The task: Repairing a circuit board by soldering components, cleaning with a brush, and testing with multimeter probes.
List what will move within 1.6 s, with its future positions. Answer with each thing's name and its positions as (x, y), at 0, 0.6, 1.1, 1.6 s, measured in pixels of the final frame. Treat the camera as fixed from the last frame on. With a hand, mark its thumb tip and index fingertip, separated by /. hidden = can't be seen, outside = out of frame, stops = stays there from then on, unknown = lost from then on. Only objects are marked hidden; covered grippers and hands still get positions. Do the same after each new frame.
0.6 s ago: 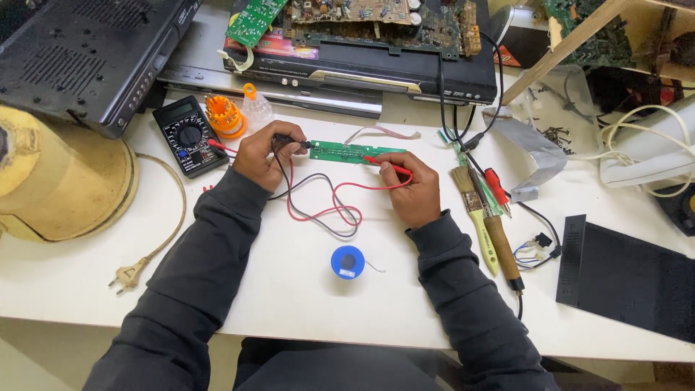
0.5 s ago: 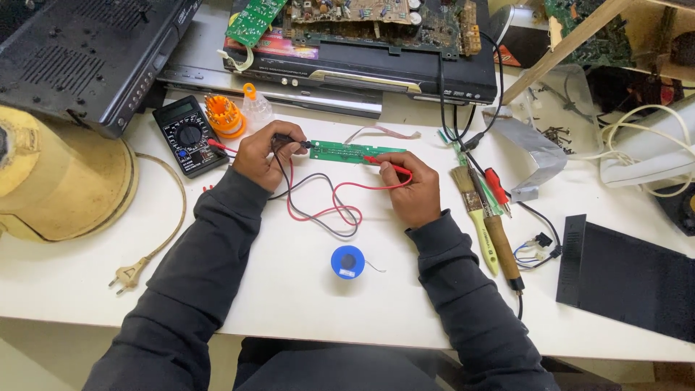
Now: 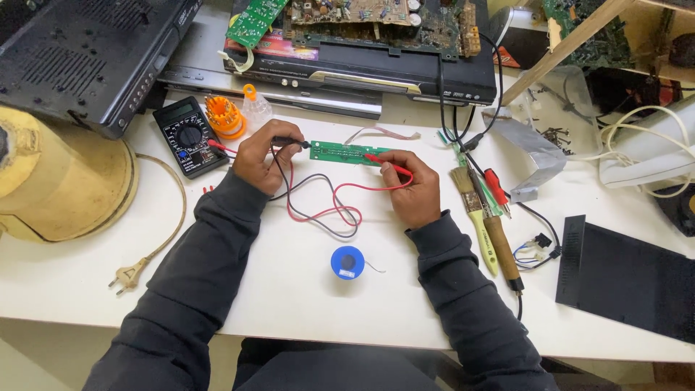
black multimeter probe: (289, 142) (317, 170) (337, 196) (342, 202)
red multimeter probe: (384, 163) (365, 181) (359, 191) (353, 188)
left hand: (297, 140)/(300, 137) (323, 172)/(322, 160) (336, 193)/(336, 192) (337, 201)/(339, 198)
right hand: (388, 165)/(382, 157) (366, 194)/(358, 181) (391, 211)/(355, 193) (391, 219)/(358, 200)

